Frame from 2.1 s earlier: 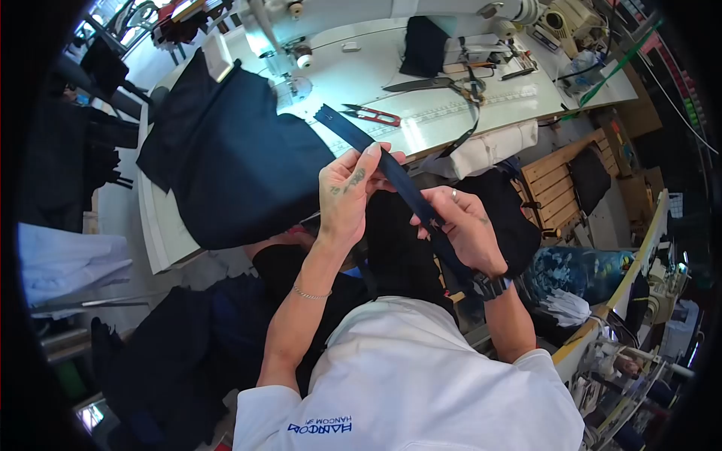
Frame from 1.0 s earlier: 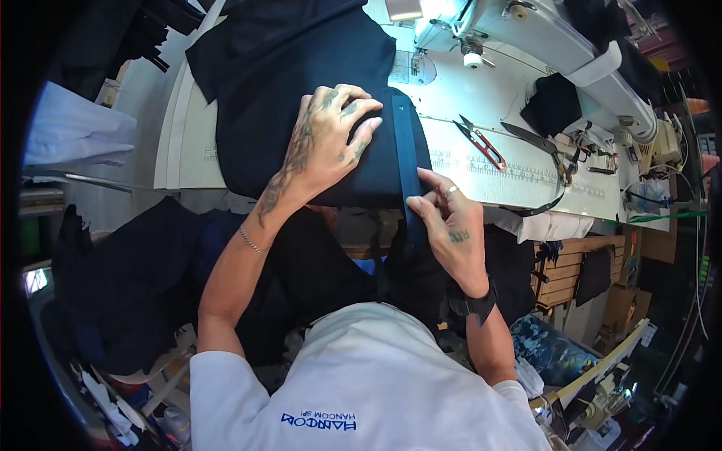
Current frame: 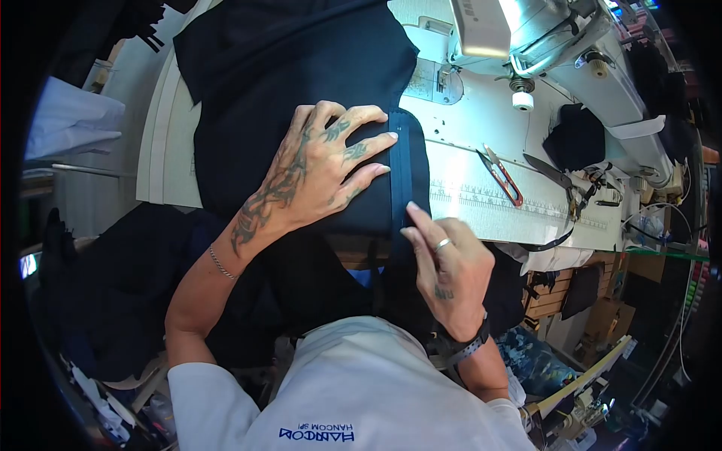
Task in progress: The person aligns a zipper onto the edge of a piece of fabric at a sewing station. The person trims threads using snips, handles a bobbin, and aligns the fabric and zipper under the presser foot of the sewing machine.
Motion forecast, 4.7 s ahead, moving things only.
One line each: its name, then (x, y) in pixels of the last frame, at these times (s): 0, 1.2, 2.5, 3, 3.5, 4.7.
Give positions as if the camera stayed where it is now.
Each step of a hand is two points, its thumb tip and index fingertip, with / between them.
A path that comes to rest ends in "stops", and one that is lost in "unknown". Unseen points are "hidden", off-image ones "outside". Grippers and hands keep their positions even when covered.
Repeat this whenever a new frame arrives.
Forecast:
dark blue zipper: (400, 180) (408, 188) (407, 188) (409, 188) (412, 183) (423, 162)
dark navy fabric piece: (299, 101) (319, 91) (322, 84) (325, 84) (336, 77) (337, 75)
left hand: (375, 168)/(393, 135) (386, 185)/(405, 142) (389, 181)/(409, 143) (386, 181)/(408, 144) (393, 162)/(413, 123) (407, 123)/(426, 93)
right hand: (412, 233)/(411, 200) (422, 195)/(421, 146) (410, 201)/(425, 150) (410, 201)/(425, 151) (416, 183)/(429, 135) (428, 148)/(444, 104)

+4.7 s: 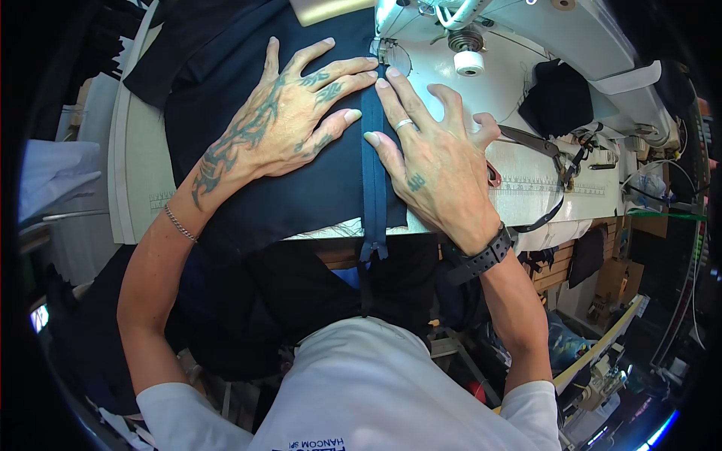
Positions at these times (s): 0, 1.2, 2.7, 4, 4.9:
dark navy fabric piece: (254, 85) (248, 86) (240, 77) (245, 77) (243, 65)
left hand: (349, 115)/(366, 77) (350, 126)/(365, 80) (359, 130)/(369, 80) (356, 123)/(367, 76) (356, 113)/(368, 70)
right hand: (376, 138)/(387, 85) (383, 156)/(382, 98) (384, 160)/(383, 100) (381, 160)/(385, 100) (381, 150)/(385, 92)

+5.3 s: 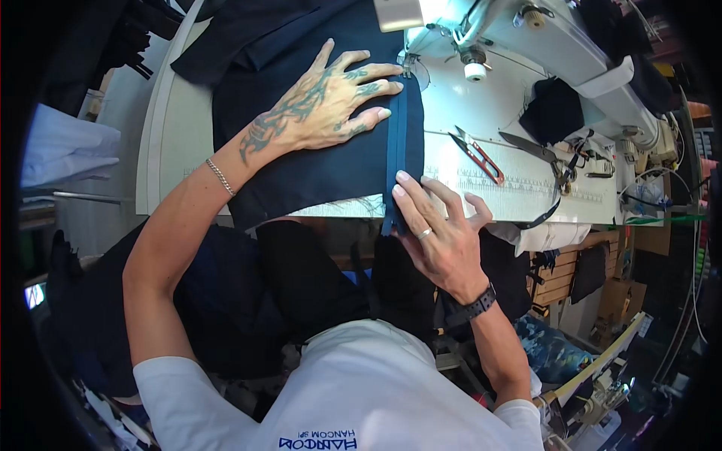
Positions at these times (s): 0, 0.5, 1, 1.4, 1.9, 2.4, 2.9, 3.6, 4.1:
left hand: (383, 114)/(395, 86) (389, 129)/(390, 116) (393, 170)/(390, 127) (393, 172)/(387, 127) (392, 176)/(390, 126) (393, 180)/(389, 135) (392, 178)/(385, 134) (386, 164)/(383, 138) (387, 174)/(387, 143)
right hand: (402, 234)/(394, 191) (411, 225)/(393, 199) (414, 232)/(397, 202) (419, 236)/(411, 204) (408, 234)/(406, 200) (405, 241)/(406, 204) (403, 238)/(408, 201) (405, 229)/(406, 192) (405, 230)/(409, 191)

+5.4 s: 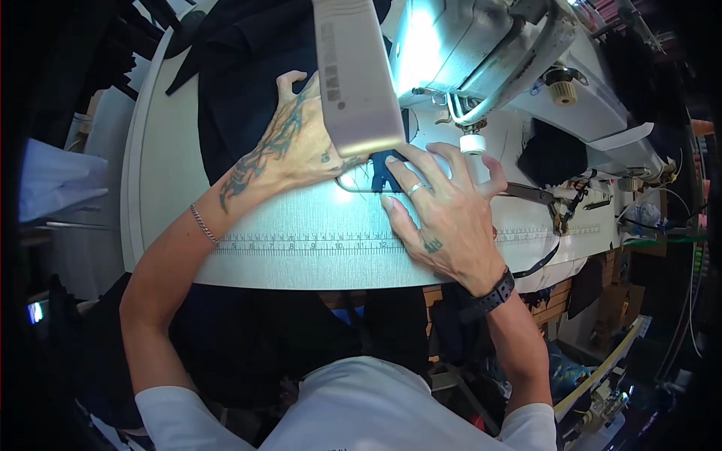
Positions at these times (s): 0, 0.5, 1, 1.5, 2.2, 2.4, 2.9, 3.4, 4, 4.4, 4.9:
dark blue zipper: (381, 160) (381, 95) (377, 85) (362, 83) (331, 40) (324, 31) (282, 173) (277, 199) stops
dark navy fabric piece: (259, 73) (260, 48) (262, 45) (261, 45) (259, 49) (238, 41) (211, 116) (205, 132) (213, 132) stops
red thread snips: (471, 214) (471, 214) (471, 214) (471, 214) (471, 214) (467, 210) (471, 211) (315, 215) (371, 208) (481, 209) (481, 210)
sewing machine handwheel: (654, 167) (654, 167) (658, 162) (641, 151) (655, 165) stops
left hand: (370, 150)/(363, 117) (371, 117)/(373, 77) (383, 90)/(371, 58) (373, 82)/(356, 58) (361, 72)/(347, 57) (322, 31)/(310, 31) (284, 197)/(276, 151) (274, 224)/(264, 174) (255, 259)/(249, 226) (319, 221)/(314, 207) (296, 208)/(294, 195)
right hand: (394, 202)/(397, 164) (409, 231)/(415, 193) (680, 189)/(680, 175) (663, 170)/(660, 156) (579, 244)/(579, 233) (473, 232)/(476, 211) (473, 221)/(479, 197) (321, 238)/(308, 203) (374, 233)/(376, 201) (471, 223)/(486, 194) (474, 225)/(486, 200)

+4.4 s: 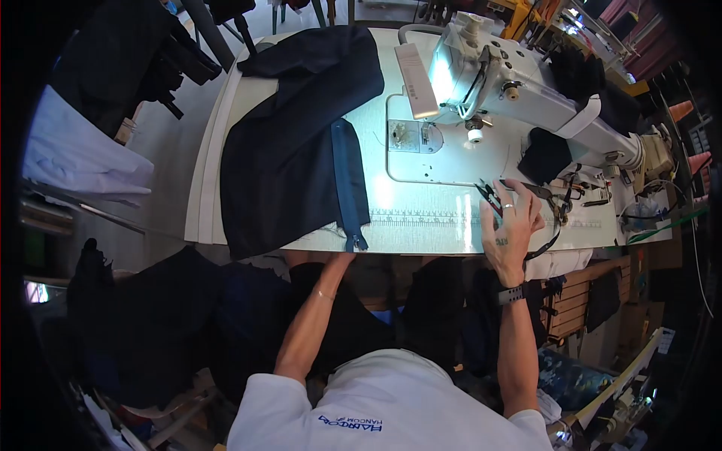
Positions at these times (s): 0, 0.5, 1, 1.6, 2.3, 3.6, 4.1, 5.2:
metal bobbin case: hidden hidden hidden hidden hidden (433, 190) (515, 255) (459, 238)
small metal bobbin with dark thread: hidden hidden hidden hidden hidden (610, 237) (537, 255) (468, 238)
left hand: (359, 233)/(354, 220) (338, 221)/(336, 211) (292, 266)/(299, 256) (290, 272)/(300, 266) (463, 288)/(470, 274) (446, 196)/(443, 181) (513, 252)/(519, 247) (460, 240)/(469, 229)
right hand: (484, 207)/(493, 184) (487, 208)/(494, 188) (485, 209)/(496, 191) (486, 209)/(498, 191) (475, 288)/(476, 278) (605, 242)/(613, 230) (533, 266)/(538, 245) (459, 248)/(470, 216)

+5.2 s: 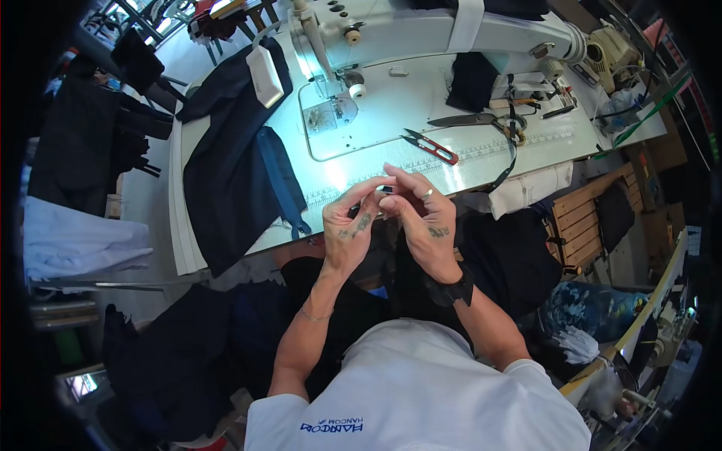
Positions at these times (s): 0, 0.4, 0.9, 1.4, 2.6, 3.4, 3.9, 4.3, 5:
metal bobbin case: (380, 193) (350, 192) (368, 200) (367, 210) (348, 217) (286, 268) hidden hidden hidden
small metal bobbin with dark thread: (387, 189) (417, 171) (375, 197) (370, 210) (350, 217) hidden hidden hidden hidden
left hand: (380, 194)/(389, 180) (357, 191)/(367, 158) (366, 204)/(365, 183) (366, 213)/(371, 187) (353, 222)/(356, 211) (291, 274)/(294, 262) (304, 188)/(306, 178) (298, 180)/(300, 172) (320, 189)/(319, 183)
right hand: (382, 202)/(381, 168) (417, 179)/(416, 160) (381, 201)/(374, 185) (376, 217)/(368, 199) (395, 224)/(382, 220) (330, 291)/(325, 279) (363, 183)/(367, 185) (363, 184)/(365, 184) (358, 182)/(359, 180)

